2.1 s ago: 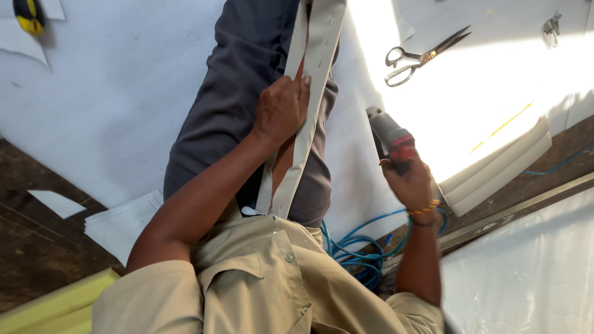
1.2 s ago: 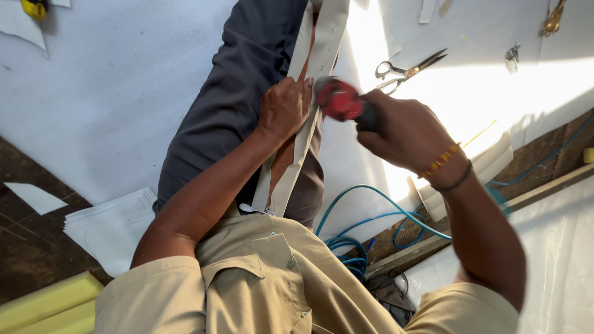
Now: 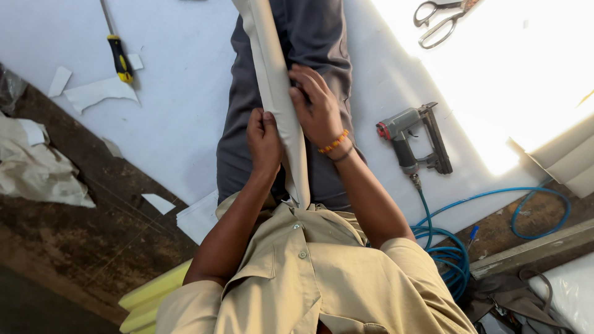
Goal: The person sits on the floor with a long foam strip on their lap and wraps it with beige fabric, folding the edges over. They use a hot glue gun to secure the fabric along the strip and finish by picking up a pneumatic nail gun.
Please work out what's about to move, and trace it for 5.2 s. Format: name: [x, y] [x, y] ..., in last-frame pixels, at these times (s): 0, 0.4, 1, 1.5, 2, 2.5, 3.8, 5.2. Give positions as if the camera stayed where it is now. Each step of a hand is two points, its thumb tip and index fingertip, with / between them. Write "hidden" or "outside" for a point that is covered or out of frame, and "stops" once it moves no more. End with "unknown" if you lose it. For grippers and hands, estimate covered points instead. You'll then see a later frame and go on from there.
beige fabric-wrapped foam strip: [277, 88] [263, 97] [269, 94] [293, 108] [328, 105] [340, 103] [326, 96] [348, 122]
red and gray pneumatic staple gun: [413, 137] [413, 137] [413, 137] [413, 137] [413, 137] [413, 137] [413, 137] [385, 152]
left hand: [267, 109]/[275, 120] [243, 105]/[264, 111] [251, 128]/[259, 144] [259, 141]/[261, 155] [309, 125]/[309, 139] [329, 116]/[318, 134] [318, 112]/[312, 127] [357, 107]/[339, 124]
right hand: [292, 86]/[290, 69] [273, 88]/[273, 76] [290, 109]/[272, 115] [308, 126]/[294, 126] [354, 105]/[313, 120] [357, 115]/[342, 107] [321, 112]/[346, 77] [399, 179]/[399, 157]

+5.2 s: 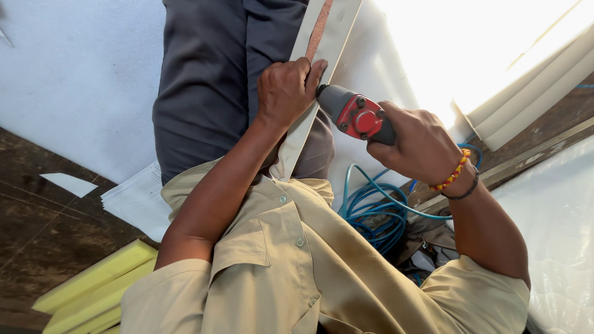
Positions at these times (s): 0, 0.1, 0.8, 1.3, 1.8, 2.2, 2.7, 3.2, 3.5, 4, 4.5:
beige fabric-wrapped foam strip: [314, 79] [319, 60] [321, 56] [306, 48] [297, 27] [294, 27] [291, 45] [282, 48] [295, 54] [286, 51] [300, 71]
red and gray pneumatic staple gun: [357, 115] [355, 113] [350, 111] [372, 103] [369, 108] [369, 108] [369, 108] [369, 108] [369, 108] [369, 108] [364, 104]
left hand: [325, 62]/[304, 81] [326, 64]/[305, 82] [323, 61]/[303, 79] [298, 64]/[277, 87] [283, 52]/[268, 70] [292, 17]/[280, 26] [275, 10]/[276, 39] [268, 11]/[265, 47] [289, 18]/[271, 49] [274, 12]/[260, 49] [309, 14]/[285, 42]
right hand: [374, 144]/[373, 120] [371, 141]/[372, 118] [367, 138]/[368, 111] [353, 118]/[372, 99] outside outside [274, 93]/[315, 35] [274, 80]/[297, 29] [277, 107]/[314, 56] [279, 102]/[280, 49] [340, 119]/[360, 108]

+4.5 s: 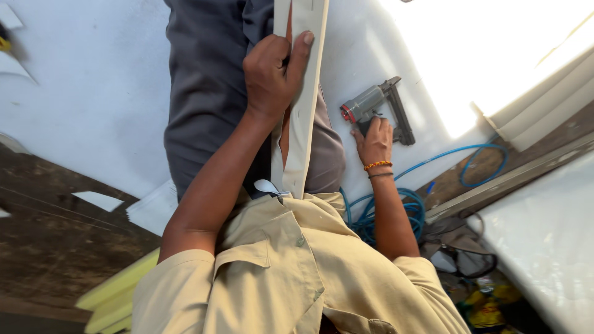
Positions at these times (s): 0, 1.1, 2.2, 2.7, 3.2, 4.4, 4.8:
beige fabric-wrapped foam strip: [303, 93] [309, 94] [294, 91] [268, 45] [267, 57] [290, 25] [280, 33]
red and gray pneumatic staple gun: [376, 109] [358, 84] [389, 103] stops
left hand: [309, 36]/[287, 65] [326, 31]/[306, 49] [301, 150]/[284, 151] [267, 44]/[253, 67] [256, 45]/[255, 73] [288, 27]/[279, 57] [276, 37]/[273, 58]
right hand: [351, 126]/[372, 114] [380, 117]/[384, 88] [289, 103]/[310, 64] outside [311, 91]/[305, 76] [292, 84]/[307, 40] [276, 115]/[299, 64]

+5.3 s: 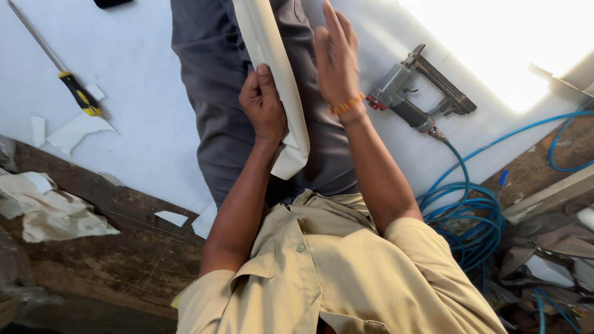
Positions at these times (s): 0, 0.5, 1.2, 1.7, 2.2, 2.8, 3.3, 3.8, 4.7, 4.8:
beige fabric-wrapped foam strip: [278, 74] [277, 93] [287, 93] [286, 98] [285, 139] [281, 107] [277, 129] [274, 134] [266, 144] [270, 149]
left hand: [262, 64]/[278, 84] [253, 61]/[266, 73] [257, 56]/[270, 68] [250, 54]/[266, 74] [251, 52]/[265, 70] [258, 75]/[268, 92] [252, 115]/[270, 132] [258, 133]/[270, 152] [242, 147]/[277, 157] [239, 149]/[276, 155]
right hand: [315, 28]/outside [272, 66]/[271, 39] [292, 125]/[298, 66] unknown

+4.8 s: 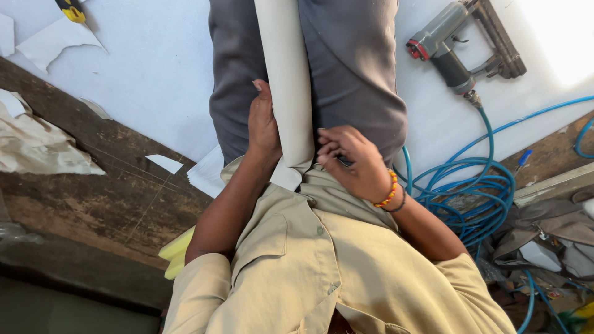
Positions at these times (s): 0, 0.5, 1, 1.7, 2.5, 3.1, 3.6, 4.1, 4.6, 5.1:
beige fabric-wrapped foam strip: [290, 88] [274, 93] [273, 85] [298, 76] [301, 80] [301, 76] [292, 76] [312, 81] [317, 64] [317, 64]
red and gray pneumatic staple gun: [461, 46] [461, 46] [461, 46] [461, 46] [461, 46] [461, 46] [461, 46] [461, 46] [475, 27] [345, 135]
left hand: [255, 82]/[294, 97] [236, 79]/[282, 85] [240, 76]/[279, 88] [281, 107]/[300, 125] [282, 104]/[305, 120] [283, 98]/[307, 114] [279, 95]/[302, 115] [296, 92]/[306, 117] [313, 79]/[318, 99] [311, 73]/[319, 88]
right hand: [319, 159]/[319, 133] [348, 116]/[341, 109] [316, 191]/[300, 192] [309, 80]/[294, 49] [307, 142]/[286, 139] [309, 139]/[289, 121] [298, 100]/[271, 91] [460, 28]/[472, 15] [453, 57]/[469, 42] [375, 162]/[361, 123]

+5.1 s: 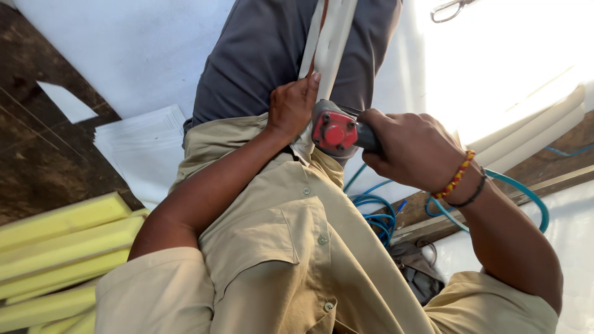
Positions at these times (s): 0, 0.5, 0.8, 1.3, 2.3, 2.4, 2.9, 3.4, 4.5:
beige fabric-wrapped foam strip: [323, 70] [325, 68] [326, 66] [334, 43] [322, 59] [321, 59] [303, 65] [300, 61] [321, 81]
red and gray pneumatic staple gun: [338, 131] [314, 121] [362, 86] [318, 82] [393, 103] [395, 107] [395, 107] [395, 107] [409, 109]
left hand: [319, 73]/[312, 91] [324, 76]/[316, 88] [322, 71]/[317, 87] [328, 83]/[317, 86] [334, 68]/[314, 85] [327, 68]/[307, 85] [283, 69]/[295, 93] [280, 71]/[295, 91] [319, 71]/[308, 87]
right hand: [367, 154]/[364, 120] [350, 145]/[359, 124] [378, 128]/[383, 95] [358, 114]/[367, 91] [382, 97]/[390, 91] [392, 82]/[395, 72] [317, 42]/outside [297, 98]/[292, 62] [407, 141]/[415, 110]

